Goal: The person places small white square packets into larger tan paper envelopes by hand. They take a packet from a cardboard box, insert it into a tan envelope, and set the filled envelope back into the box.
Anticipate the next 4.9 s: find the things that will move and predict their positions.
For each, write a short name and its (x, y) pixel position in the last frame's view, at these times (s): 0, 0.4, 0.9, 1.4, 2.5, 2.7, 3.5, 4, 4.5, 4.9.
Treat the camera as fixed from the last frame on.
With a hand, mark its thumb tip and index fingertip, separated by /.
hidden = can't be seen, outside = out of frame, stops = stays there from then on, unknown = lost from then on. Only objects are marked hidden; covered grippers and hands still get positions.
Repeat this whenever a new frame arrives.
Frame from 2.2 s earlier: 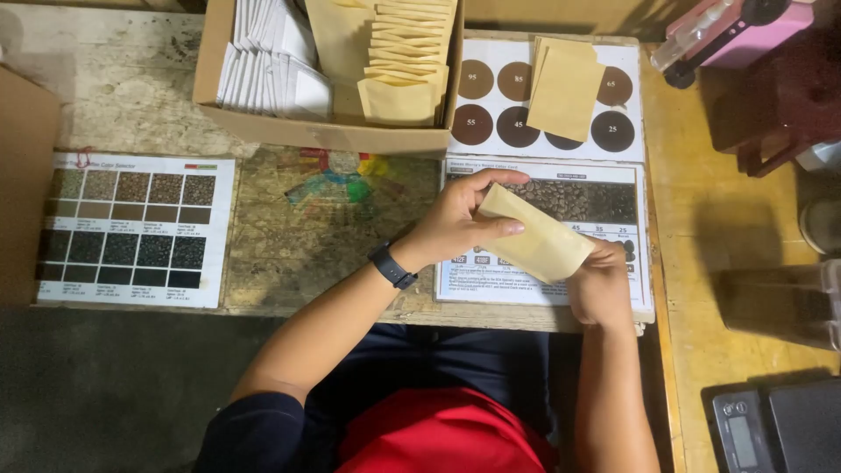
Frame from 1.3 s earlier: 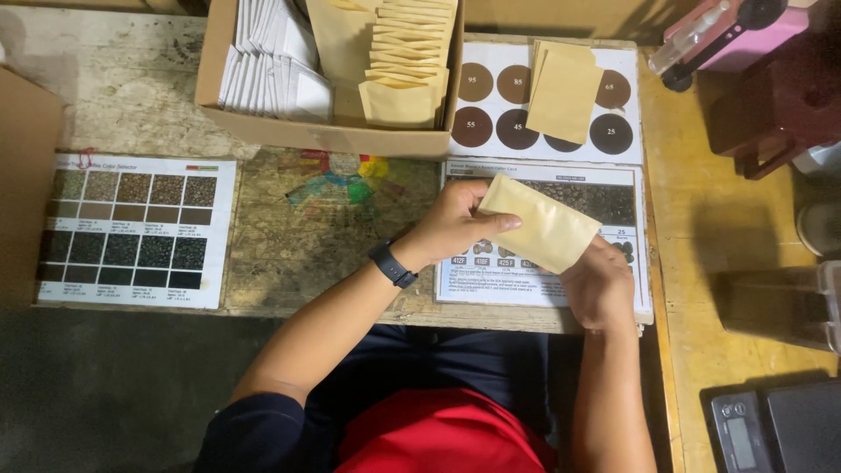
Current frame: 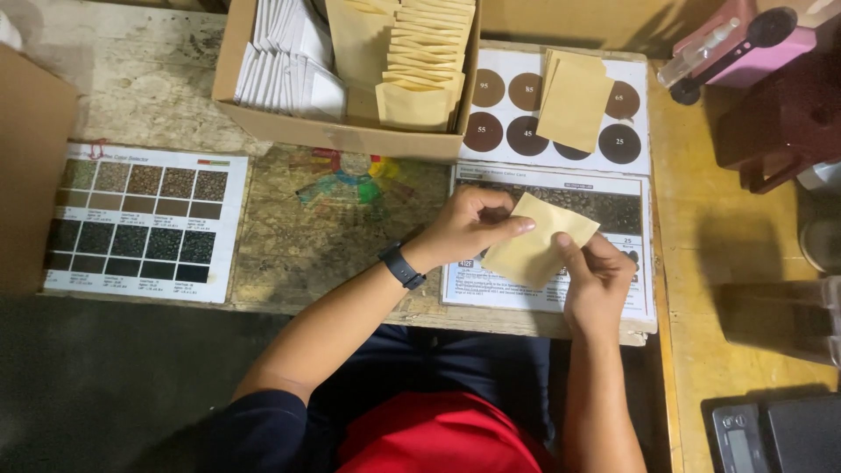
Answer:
tan paper envelope: (540, 242) (558, 230) (568, 202) (551, 83) (348, 16) hidden hidden hidden hidden hidden
small white square packet: hidden hidden hidden hidden hidden hidden (274, 27) (539, 161) (547, 209) (563, 219)
left hand: (530, 225)/(514, 237) (530, 232)/(519, 241) (535, 235)/(513, 245) (519, 245)/(494, 233) (516, 224)/(512, 214) (511, 219)/(509, 216) (502, 204)/(495, 198) (520, 186)/(526, 153) (540, 203)/(530, 208) (536, 212)/(533, 212)
right hand: (560, 232)/(558, 225) (573, 231)/(567, 219) (538, 228)/(530, 236) (543, 80)/(585, 126) (362, 8)/outside (339, 68)/(314, 85) (289, 20)/(293, 8) (556, 162)/(574, 149) (550, 231)/(553, 226) (542, 233)/(541, 231)

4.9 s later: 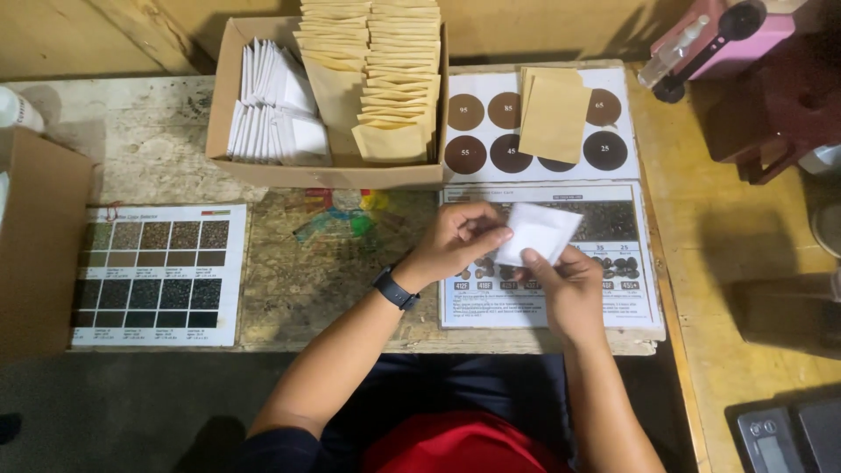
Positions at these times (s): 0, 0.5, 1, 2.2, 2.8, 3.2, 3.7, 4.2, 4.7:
small white square packet: (539, 236) (540, 252) (552, 273) (561, 286) (565, 260) (570, 248) (543, 267) (518, 244) (501, 234)
left hand: (509, 233)/(507, 232) (513, 247)/(513, 251) (521, 262)/(523, 263) (538, 274)/(517, 281) (534, 267)/(522, 274) (541, 274)/(521, 278) (531, 264)/(516, 272) (509, 237)/(506, 264) (502, 234)/(517, 234)
right hand: (522, 251)/(522, 249) (546, 261)/(550, 251) (538, 271)/(548, 269) (547, 279)/(545, 299) (562, 260)/(541, 277) (540, 269)/(540, 272) (551, 257)/(544, 257) (509, 261)/(512, 251) (519, 247)/(525, 238)

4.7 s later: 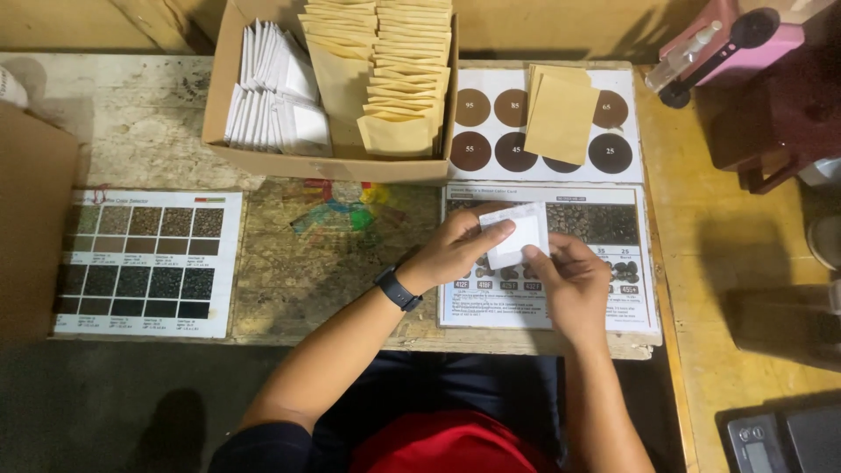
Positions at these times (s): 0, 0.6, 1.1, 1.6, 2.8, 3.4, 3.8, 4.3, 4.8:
small white square packet: (514, 235) (542, 219) stops
tan paper envelope: hidden hidden (538, 157) (488, 213) (455, 228) (460, 229) (488, 227) (499, 217) (502, 225)
tan paper envelope: hidden hidden hidden hidden (488, 217) (550, 119) (542, 120) (548, 124) (548, 124)
left hand: (507, 233)/(522, 233) (494, 204)/(496, 175) (521, 232)/(517, 175) (510, 263)/(528, 202) (499, 257)/(469, 173) (504, 258)/(475, 170) (519, 264)/(507, 174) (505, 229)/(501, 186) (503, 245)/(503, 176)
right hand: (523, 247)/(529, 237) (548, 168)/(554, 137) (550, 176)/(552, 179) (504, 254)/(516, 247) (475, 230)/(495, 193) (552, 135)/(585, 94) (529, 161)/(540, 121) (369, 300)/(401, 275) (380, 297)/(402, 280)

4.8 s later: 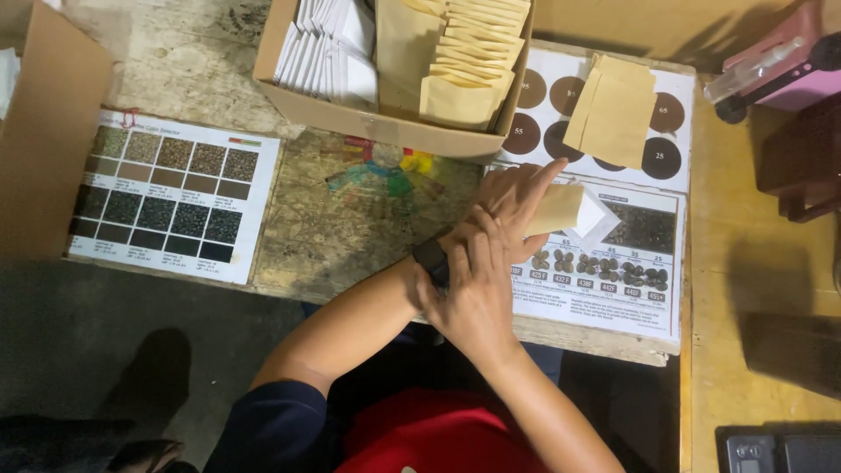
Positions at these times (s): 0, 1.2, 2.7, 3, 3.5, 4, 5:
small white square packet: (593, 215) (593, 215) (593, 215) (593, 215) (593, 215) (586, 198) (633, 277)
tan paper envelope: (551, 210) (552, 246) (556, 267) (563, 265) (564, 261) (558, 239) (555, 246)
left hand: (545, 231)/(566, 160) (544, 278)/(583, 210) (533, 285)/(602, 223) (532, 278)/(601, 219) (532, 272)/(592, 222) (521, 253)/(577, 195) (520, 264)/(566, 212)
right hand: (418, 265)/(443, 251) (573, 267)/(586, 236) (569, 280)/(559, 269) (564, 278)/(551, 267) (594, 266)/(584, 258) (591, 250)/(613, 198) (649, 265)/(671, 232)

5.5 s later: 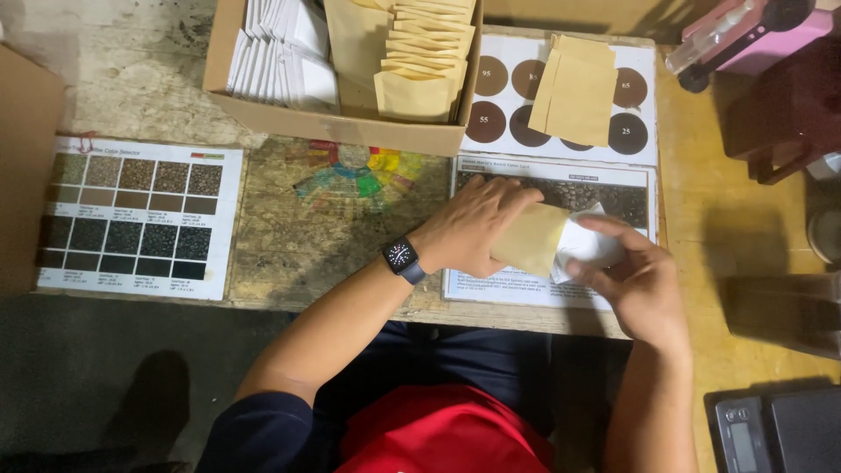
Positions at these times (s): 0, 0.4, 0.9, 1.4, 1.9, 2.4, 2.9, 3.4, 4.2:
small white square packet: (586, 244) (589, 234) (591, 234) (591, 234) (587, 237) (570, 245) (568, 252) (570, 255) (566, 260)
left hand: (506, 266)/(537, 202) (497, 260)/(541, 199) (496, 261)/(543, 199) (497, 261)/(540, 197) (496, 263)/(541, 195) (495, 261)/(534, 195) (490, 265)/(540, 207) (492, 264)/(548, 207) (495, 270)/(553, 211)
right hand: (569, 267)/(578, 226) (564, 261)/(585, 235) (558, 253)/(585, 228) (559, 256)/(581, 223) (558, 259)/(583, 221) (578, 252)/(587, 220) (574, 253)/(576, 251) (561, 258)/(559, 258) (545, 266)/(550, 258)

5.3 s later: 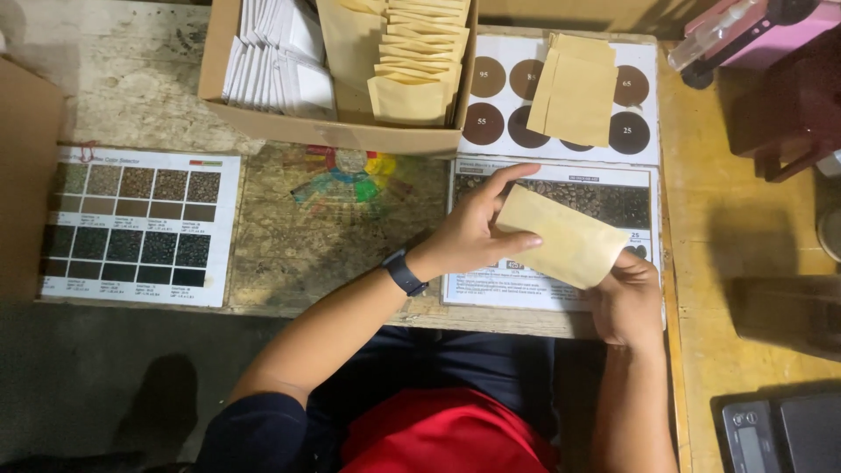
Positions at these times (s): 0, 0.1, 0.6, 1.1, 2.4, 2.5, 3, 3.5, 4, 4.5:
tan paper envelope: (560, 236) (559, 236) (559, 247) (565, 238) (555, 229) (552, 231) (544, 238) (573, 204) (574, 221) (538, 244)
left hand: (538, 246)/(538, 160) (536, 247)/(539, 170) (540, 245)/(550, 191) (540, 249)/(545, 209) (538, 229)/(538, 216) (536, 232)/(533, 227) (536, 226)/(521, 235) (532, 236)/(511, 244) (531, 250)/(506, 259) (525, 237)/(512, 241)
right hand: (581, 263)/(585, 248) (584, 267)/(583, 251) (547, 273)/(558, 260) (570, 247)/(571, 240) (568, 239)/(576, 221) (562, 241)/(569, 218) (562, 236)/(560, 232) (545, 229)/(537, 242) (548, 246)/(549, 246) (542, 239)/(545, 231)

